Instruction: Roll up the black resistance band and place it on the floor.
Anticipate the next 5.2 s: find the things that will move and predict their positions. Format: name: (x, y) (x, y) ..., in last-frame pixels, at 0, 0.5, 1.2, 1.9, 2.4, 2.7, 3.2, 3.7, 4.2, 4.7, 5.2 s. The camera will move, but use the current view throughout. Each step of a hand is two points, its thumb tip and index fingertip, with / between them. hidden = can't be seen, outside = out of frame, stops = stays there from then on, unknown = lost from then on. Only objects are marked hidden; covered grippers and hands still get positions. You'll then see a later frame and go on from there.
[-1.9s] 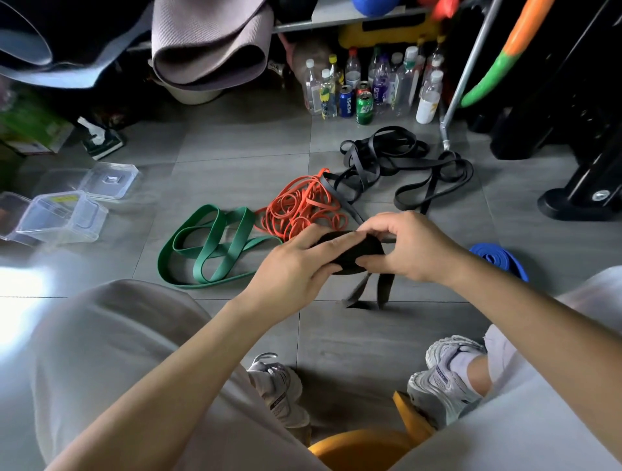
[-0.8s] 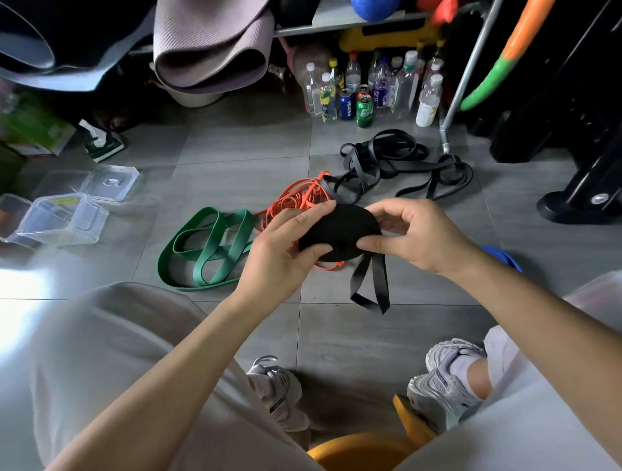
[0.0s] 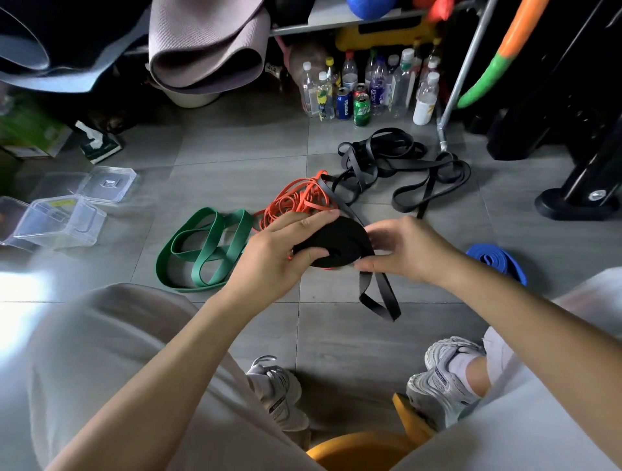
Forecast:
black resistance band: (335, 243) (256, 182) (261, 262) (329, 265) (331, 267) (332, 254) (358, 260) (344, 249) (341, 249) (347, 263) (342, 260)
left hand: (322, 247)/(330, 206) (236, 196)/(214, 136) (247, 273)/(247, 234) (317, 273)/(320, 228) (319, 274)/(322, 229) (323, 265)/(308, 213) (343, 273)/(366, 226) (329, 263)/(334, 223) (327, 264)/(312, 223) (330, 263)/(348, 227) (329, 271)/(324, 227)
right hand: (352, 268)/(347, 252) (373, 302)/(375, 292) (398, 322)/(412, 323) (352, 288)/(336, 254) (351, 287)/(342, 258) (358, 276)/(350, 245) (368, 270)/(355, 243) (362, 268)/(360, 240) (366, 265)/(361, 236) (362, 276)/(358, 241) (363, 274)/(358, 244)

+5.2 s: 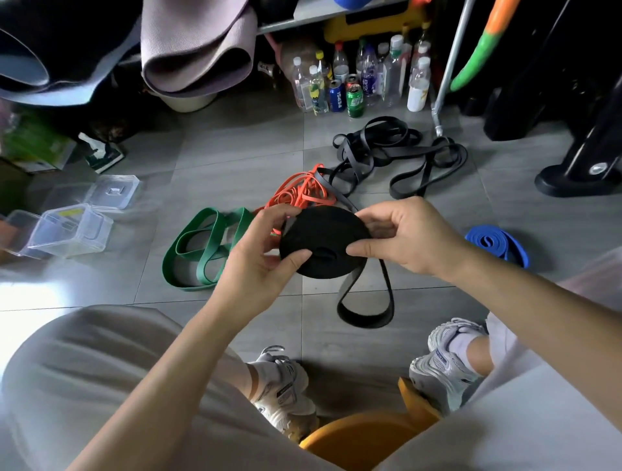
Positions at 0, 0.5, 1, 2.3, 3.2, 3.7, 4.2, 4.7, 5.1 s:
black resistance band: (324, 241) (331, 239) (329, 240) (333, 247) (326, 251) (393, 203) (431, 228) (436, 254) (454, 255)
left hand: (312, 252)/(303, 209) (311, 242)/(323, 199) (318, 250)/(307, 211) (329, 259)/(319, 211) (315, 249)/(313, 203) (386, 195)/(379, 160) (426, 220)/(419, 203) (428, 250)/(418, 241) (442, 254)/(437, 241)
right hand: (346, 254)/(338, 224) (353, 256)/(342, 222) (355, 248)/(346, 219) (361, 249)/(354, 222) (364, 239)/(361, 217) (427, 200)/(432, 188) (453, 233)/(451, 225) (444, 260)/(445, 256) (466, 264)/(472, 264)

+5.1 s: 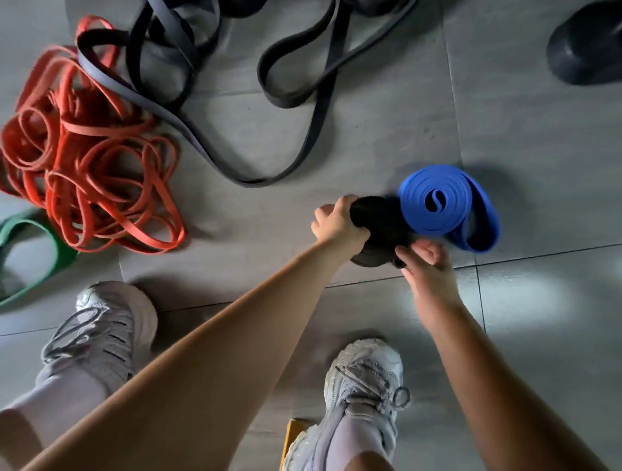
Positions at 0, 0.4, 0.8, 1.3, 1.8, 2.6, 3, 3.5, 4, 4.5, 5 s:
black resistance band: (206, 151) (206, 151) (203, 157) hidden hidden hidden outside outside (137, 180) (143, 193) (79, 146)
tangled black resistance band: (243, 8) (243, 8) (243, 8) (243, 8) (243, 8) (243, 8) (243, 8) outside (155, 8) (100, 3) outside
left hand: (357, 227)/(354, 195) (309, 212)/(305, 186) (253, 192)/(245, 170) unknown
right hand: (395, 250)/(407, 243) (409, 240)/(414, 233) (314, 221)/(326, 197) unknown

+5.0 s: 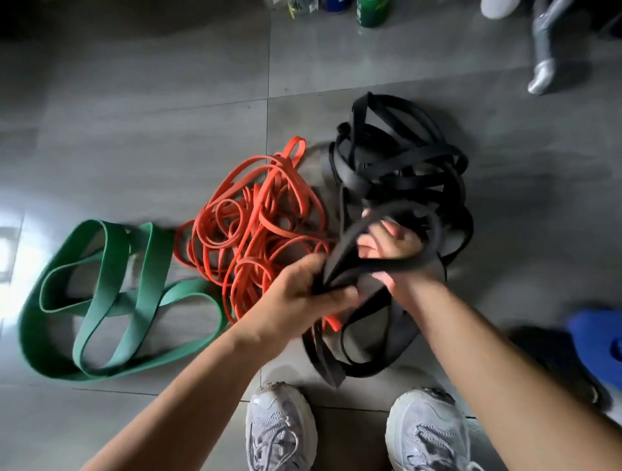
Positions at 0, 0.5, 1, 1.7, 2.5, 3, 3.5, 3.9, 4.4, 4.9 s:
black resistance band: (340, 272) (304, 313) (268, 285) (262, 151) (237, 226) (228, 253) (172, 252) hidden hidden hidden
tangled black resistance band: (400, 170) (400, 170) (400, 170) (400, 170) (406, 221) (405, 213) hidden hidden hidden hidden
left hand: (352, 297)/(351, 284) (308, 247)/(331, 258) (282, 272)/(267, 291) (363, 265)/(336, 221) unknown
right hand: (357, 219)/(356, 225) (293, 334)/(320, 344) (348, 262)/(375, 193) outside (382, 284)/(383, 264) (357, 240)/(372, 226) unknown

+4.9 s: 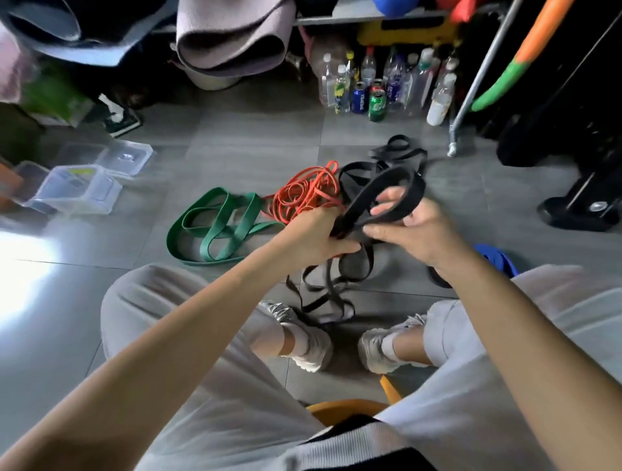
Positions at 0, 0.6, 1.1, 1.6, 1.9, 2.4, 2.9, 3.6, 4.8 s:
black resistance band: (350, 223) (350, 267) (342, 262) (343, 279) (344, 276) (337, 284) (338, 297) (334, 298) (328, 235)
left hand: (360, 244)/(346, 229) (347, 267)/(349, 251) (337, 252)/(335, 234) (337, 292)/(342, 259) (338, 288)/(343, 271) (327, 294)/(330, 274) (333, 304)/(336, 287) (331, 309)/(338, 281) (321, 247)/(329, 222)
right hand: (365, 233)/(372, 201) (344, 283)/(348, 249) (333, 284)/(335, 265) (344, 289)/(338, 268) (346, 291)/(351, 270) (333, 302)/(332, 282) (335, 309)/(334, 290) (329, 309)/(332, 295) (331, 258)/(330, 237)

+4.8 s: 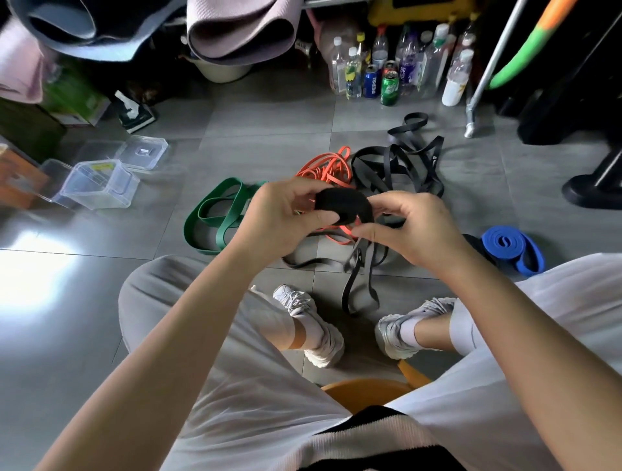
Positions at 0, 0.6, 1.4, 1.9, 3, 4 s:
black resistance band: (343, 206) (341, 211) (335, 186) (338, 117) (342, 138) (342, 176)
left hand: (335, 218)/(344, 191) (336, 215)/(348, 190) (332, 194)/(344, 157) (334, 127)/(329, 98) (330, 148)/(336, 101) (331, 173)/(340, 143)
right hand: (347, 229)/(345, 208) (345, 225)/(339, 208) (341, 200)/(334, 182) (348, 147)/(349, 115) (346, 153)/(344, 129) (348, 179)/(334, 155)

